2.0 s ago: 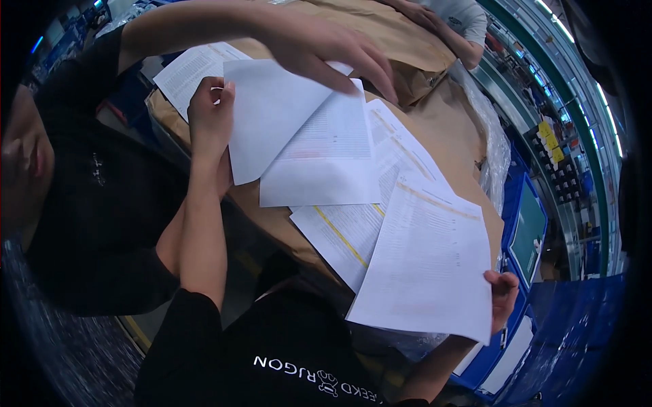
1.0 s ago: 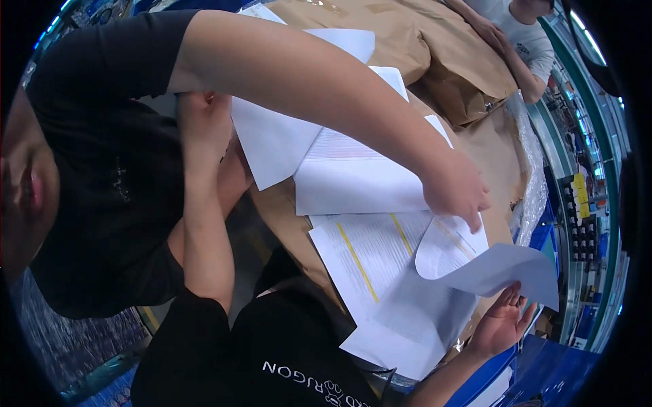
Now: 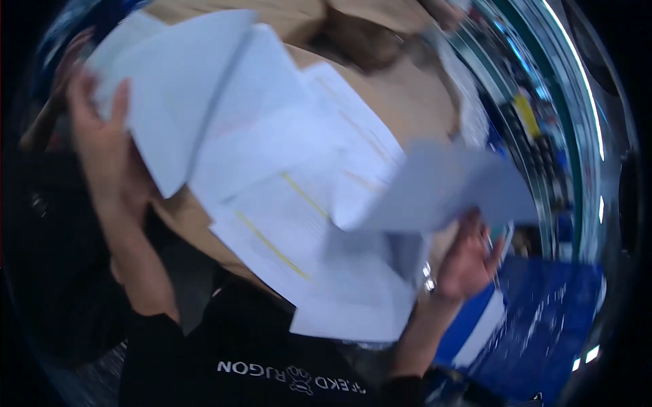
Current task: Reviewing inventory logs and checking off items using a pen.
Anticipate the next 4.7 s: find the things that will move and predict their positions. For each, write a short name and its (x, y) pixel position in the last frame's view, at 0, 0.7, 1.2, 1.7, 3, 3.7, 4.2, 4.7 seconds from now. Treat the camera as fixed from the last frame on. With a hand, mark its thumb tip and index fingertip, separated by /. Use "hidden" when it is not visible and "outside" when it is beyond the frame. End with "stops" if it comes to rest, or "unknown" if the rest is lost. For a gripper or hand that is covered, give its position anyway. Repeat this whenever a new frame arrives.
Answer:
stapled inventory log with orange header: (387, 234) (384, 225) (377, 223) (380, 227) (374, 260) (374, 252) (372, 248) (386, 258)
stapled inventory log with yellow stripe: (239, 117) (243, 117) (243, 117) (243, 117) (242, 102) (228, 84) (231, 87) (244, 116)
clear pen with black grip: hidden (489, 245) (378, 330) (363, 327) (440, 322) (440, 298) (440, 298) (461, 275)
left hand: (120, 85)/(99, 68) (386, 153)/(380, 146) (375, 150)/(374, 147) (384, 173)/(374, 163) (266, 95)/(253, 106) outside/(173, 3) outside/(179, 6) (362, 256)/(376, 222)
right hand: (503, 241)/(489, 216) (505, 245)/(502, 219) (360, 315)/(365, 304) (336, 315)/(346, 303) (418, 317)/(387, 307) (415, 311)/(385, 286) (425, 304)/(389, 299) (450, 273)/(396, 270)

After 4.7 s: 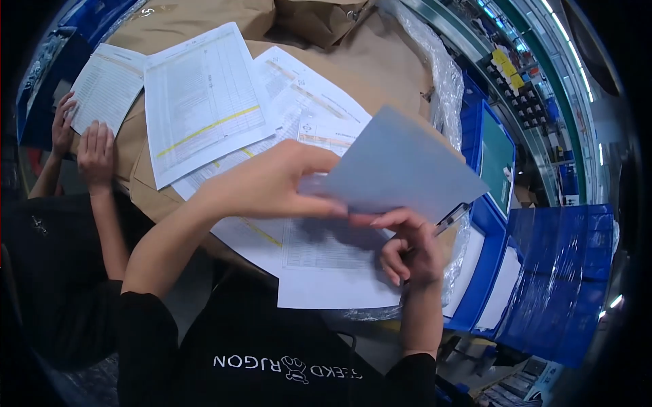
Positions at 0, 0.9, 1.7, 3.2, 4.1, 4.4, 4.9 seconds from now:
stapled inventory log with orange header: (362, 214) (351, 200) (351, 201) (356, 205) stops
clear pen with black grip: (448, 220) (343, 297) (341, 295) (433, 266) (412, 283) stops
left hand: (334, 214)/(344, 179) (336, 160)/(335, 150) (338, 163)/(336, 150) (329, 159)/(328, 145) stops
right hand: (434, 218)/(378, 226) (324, 291)/(324, 283) (321, 292)/(321, 284) (422, 275)/(411, 250) (387, 252)/(394, 266) stops

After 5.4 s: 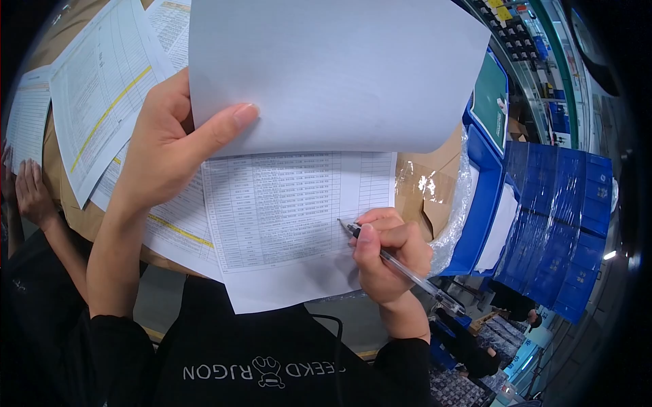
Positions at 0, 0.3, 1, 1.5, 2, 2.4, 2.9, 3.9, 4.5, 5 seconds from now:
stapled inventory log with orange header: (306, 168) (308, 171) (306, 170) (305, 169) (302, 166) (308, 165) (317, 160) (314, 137) stops
stapled inventory log with yellow stripe: (103, 92) (103, 92) (103, 92) (103, 92) (103, 92) (103, 92) (103, 92) (103, 92) (103, 92) (60, 113)
clear pen with black grip: (401, 268) (402, 268) (404, 267) (412, 264) (471, 273) (473, 187) (466, 194) (469, 187) (471, 194) (472, 195)
left hand: (248, 116)/(248, 93) (251, 119)/(252, 97) (251, 117)/(252, 98) (251, 113)/(246, 97) (254, 114)/(259, 95) (257, 120)/(263, 105) (270, 121)/(268, 101) (60, 232)/(28, 207) (71, 224)/(51, 201) (67, 214)/(62, 207)
right hand: (365, 225)/(377, 245) (367, 226)/(379, 246) (371, 227)/(382, 246) (383, 230)/(391, 238) (475, 226)/(483, 185) (455, 117)/(457, 92) (440, 130)/(441, 119) (442, 121)/(443, 123) (442, 124)/(441, 130) (442, 120)/(444, 132)

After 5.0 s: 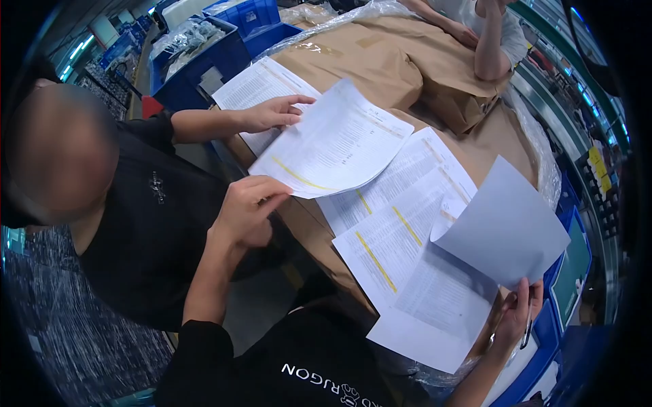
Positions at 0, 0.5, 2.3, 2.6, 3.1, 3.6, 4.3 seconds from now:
stapled inventory log with yellow stripe: (334, 142) (342, 181) (345, 169) (370, 181) stops
clear pen with black grip: (528, 328) (527, 326) (528, 324) (527, 330) (522, 328) (483, 354) (471, 360)
left hand: (285, 198)/(287, 191) (307, 163)/(307, 146) (288, 116)/(294, 105) (324, 177)/(331, 134) (454, 252)/(459, 234) (449, 249)/(455, 233) (446, 249)/(447, 240)
right hand: (527, 278)/(525, 285) (527, 279)/(525, 287) (528, 278)/(526, 282) (524, 279)/(526, 285) (532, 282)/(534, 272) (477, 335)/(474, 326) (464, 332)/(464, 342)

